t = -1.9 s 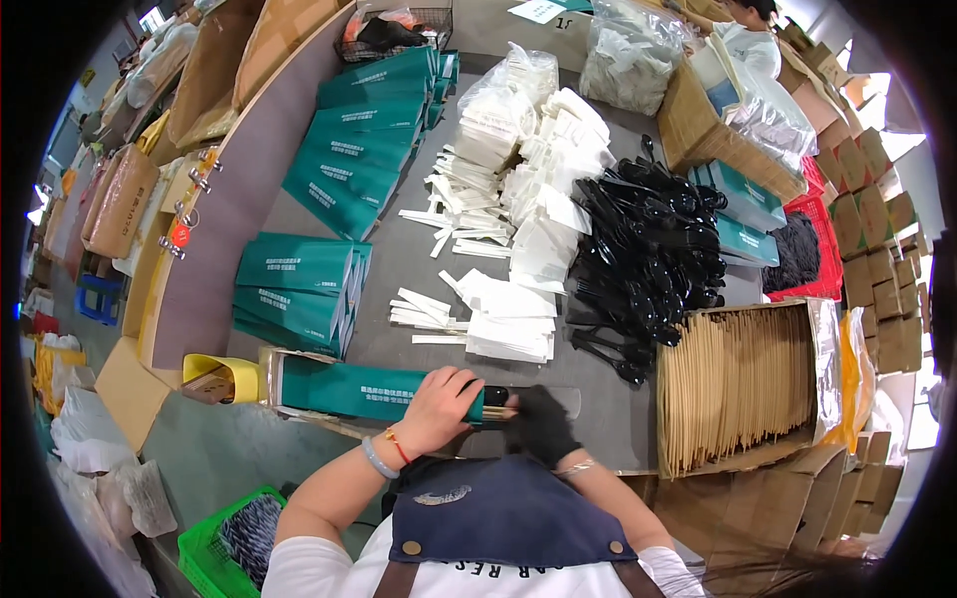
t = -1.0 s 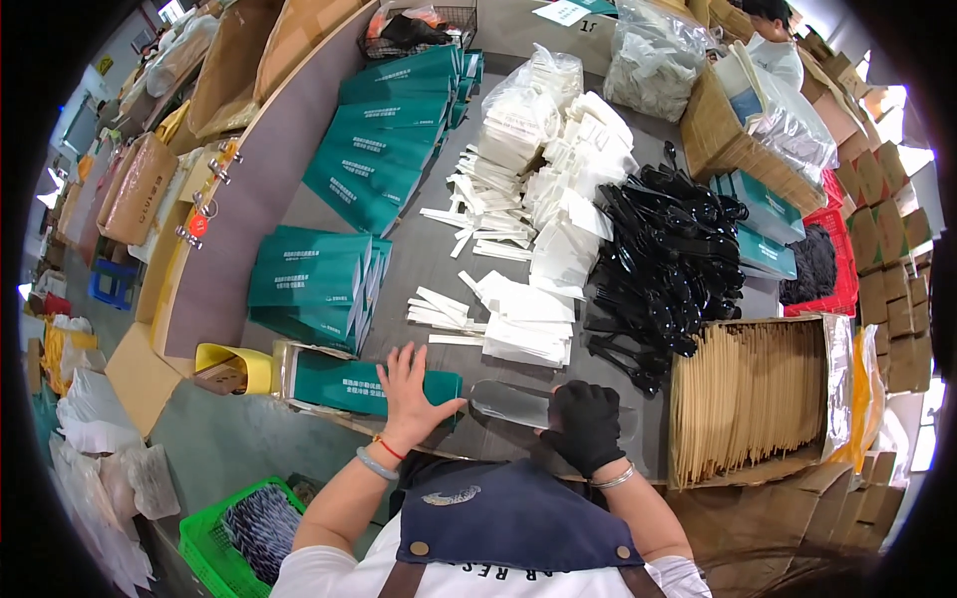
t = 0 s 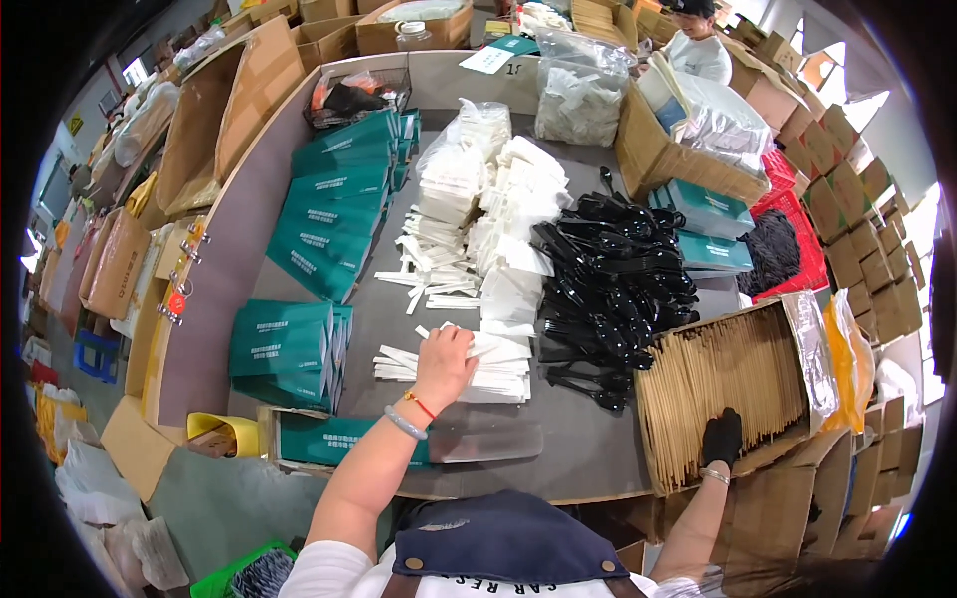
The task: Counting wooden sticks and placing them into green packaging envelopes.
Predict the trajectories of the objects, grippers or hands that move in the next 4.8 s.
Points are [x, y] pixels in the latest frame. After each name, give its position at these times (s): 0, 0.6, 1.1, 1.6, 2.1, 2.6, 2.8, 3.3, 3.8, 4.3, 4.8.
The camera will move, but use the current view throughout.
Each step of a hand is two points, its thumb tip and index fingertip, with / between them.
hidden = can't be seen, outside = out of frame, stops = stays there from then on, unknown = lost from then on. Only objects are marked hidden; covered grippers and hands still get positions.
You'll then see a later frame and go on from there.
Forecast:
clear plastic loading scoop: [478, 443] [478, 443] [478, 443] [478, 443] [478, 443] [478, 443] [487, 446] [533, 428] [530, 428] [530, 430] [509, 446]
green packaging envelope: [347, 441] [347, 441] [347, 441] [347, 441] [353, 440] [388, 441] [387, 447] [284, 351] [321, 221] [320, 229] [318, 232]
stack of green envelopes: [290, 357] [290, 357] [290, 357] [290, 357] [290, 357] [290, 357] [290, 357] [286, 355] [329, 214] [328, 220] [331, 227]
pair of wooden sticks: hidden hidden [565, 374] [466, 429] [480, 449] hidden hidden hidden hidden hidden hidden
white napkin with wrapped toothpick: [476, 345] [481, 445] [485, 446] [477, 452] [465, 453] hidden hidden hidden hidden hidden hidden
left hand: [473, 359]/[468, 349] [465, 448]/[467, 434] [457, 452]/[459, 449] [450, 477]/[461, 459] [435, 472]/[432, 429] [473, 459]/[480, 425] [462, 455]/[474, 445] [340, 398]/[317, 330] [379, 250]/[366, 190] [363, 279]/[360, 215] [429, 440]/[413, 420]
right hand: [714, 422]/[721, 419] [721, 420]/[725, 418] [587, 399]/[594, 390] [503, 438]/[504, 431] [523, 457]/[507, 439] [481, 460]/[490, 441] [496, 467]/[503, 430] [535, 447]/[555, 415] [536, 457]/[556, 422] [535, 456]/[552, 423] [530, 468]/[539, 431]

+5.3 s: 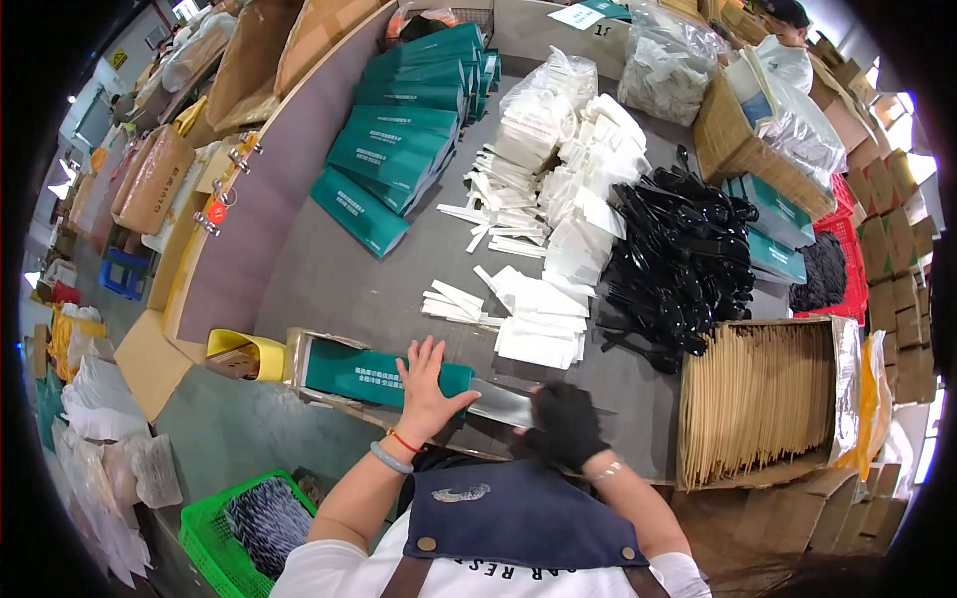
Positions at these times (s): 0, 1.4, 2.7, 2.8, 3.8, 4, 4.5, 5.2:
clear plastic loading scoop: [516, 407] [559, 406] stops
pair of wooden sticks: hidden hidden [647, 216] [638, 212] [623, 343] [626, 343] [545, 388] [503, 413]
white napkin with wrapped toothpick: hidden [536, 349] [515, 407] [513, 407] [515, 406] [514, 406] [513, 409] hidden
black plastic spoon: hidden hidden hidden hidden [611, 356] [610, 368] [529, 394] [507, 397]
left hand: [474, 396]/[442, 345] [515, 362]/[517, 342] [497, 413]/[505, 395] [494, 416]/[500, 397] [492, 412]/[499, 403] [489, 408]/[496, 405] [485, 430]/[495, 414] [477, 429]/[490, 383]
right hand: [518, 432]/[529, 393] [747, 424]/[752, 424] [649, 263]/[676, 237] [644, 257]/[669, 235] [646, 367]/[653, 358] [639, 373]/[649, 367] [579, 403]/[582, 395] [522, 429]/[512, 405]

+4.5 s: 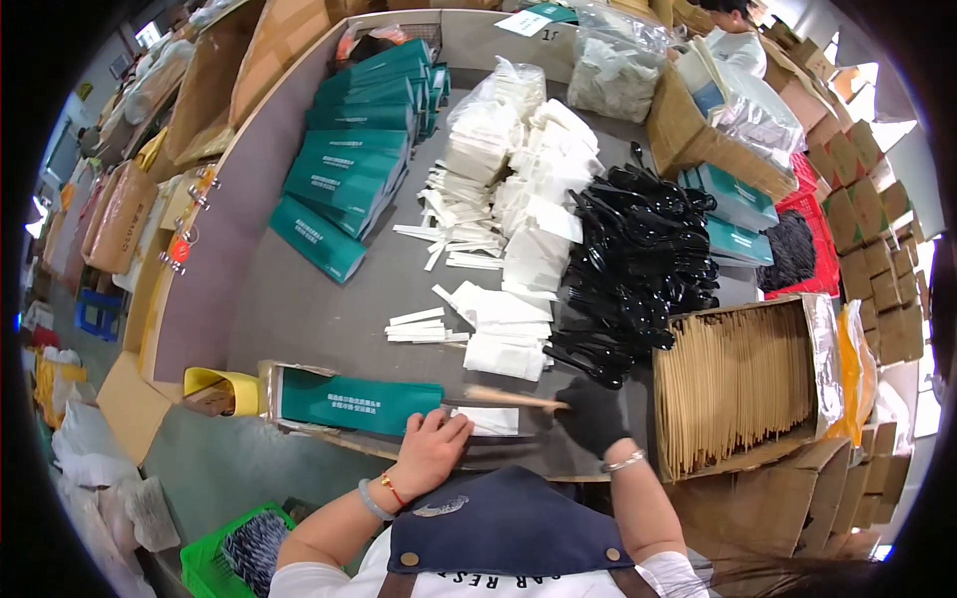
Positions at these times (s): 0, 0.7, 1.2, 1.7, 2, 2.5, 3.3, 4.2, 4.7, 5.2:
clear plastic loading scoop: [505, 422] [505, 422] [485, 421] [515, 405] [504, 412] [454, 414] [510, 433] stops
green packaging envelope: [359, 404] [379, 407] [389, 406] [310, 273] stops
pair of wooden sticks: [516, 398] [478, 427] hidden hidden hidden hidden hidden hidden hidden hidden
white napkin with wrapped toothpick: hidden hidden hidden hidden hidden hidden hidden [498, 361] [500, 357] [497, 386]
black plastic spoon: [501, 405] [480, 410] hidden hidden hidden hidden hidden hidden hidden hidden
left hand: [461, 445]/[469, 428] [453, 444]/[460, 398] [456, 436]/[486, 410] [356, 306]/[370, 289] [440, 414]/[417, 372] [441, 406]/[419, 359] [403, 329]/[401, 328] [475, 369]/[473, 348] [476, 363]/[474, 346] [477, 394]/[467, 382]
right hand: [552, 409]/[555, 401] [499, 440]/[485, 418] [495, 438]/[508, 404] [540, 433]/[557, 394] [532, 443]/[545, 405] [473, 439]/[482, 402] [730, 410]/[737, 407] [584, 385]/[589, 376] [578, 373]/[586, 367] [601, 381]/[604, 370]

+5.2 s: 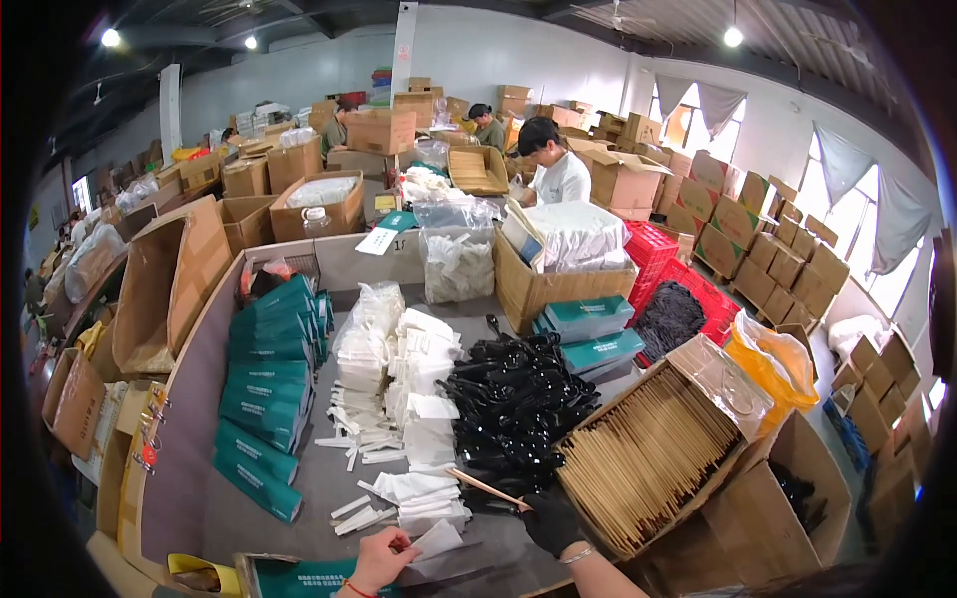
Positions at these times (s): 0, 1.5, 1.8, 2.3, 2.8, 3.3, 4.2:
clear plastic loading scoop: [446, 574] [446, 574] [446, 574] [433, 559] [459, 546] [445, 568] [446, 567]
green packaging envelope: [320, 579] [319, 575] [344, 578] [356, 577] [256, 511] [250, 520] [250, 520]
pair of wooden sticks: [489, 489] [446, 568] [439, 578] hidden hidden hidden hidden
white napkin with wrapped toothpick: [435, 543] [425, 570] hidden hidden hidden hidden hidden
left hand: [421, 553]/[409, 546] [397, 594]/[385, 560] [423, 595]/[412, 559] [419, 576]/[437, 560] [347, 551]/[341, 530] [407, 578]/[363, 547] [345, 516]/[342, 516]
right hand: [521, 510]/[521, 501] [490, 562]/[478, 552] [454, 577]/[440, 568] [455, 581]/[450, 552] [491, 566]/[493, 532] [471, 584]/[469, 553] [657, 487]/[670, 476]

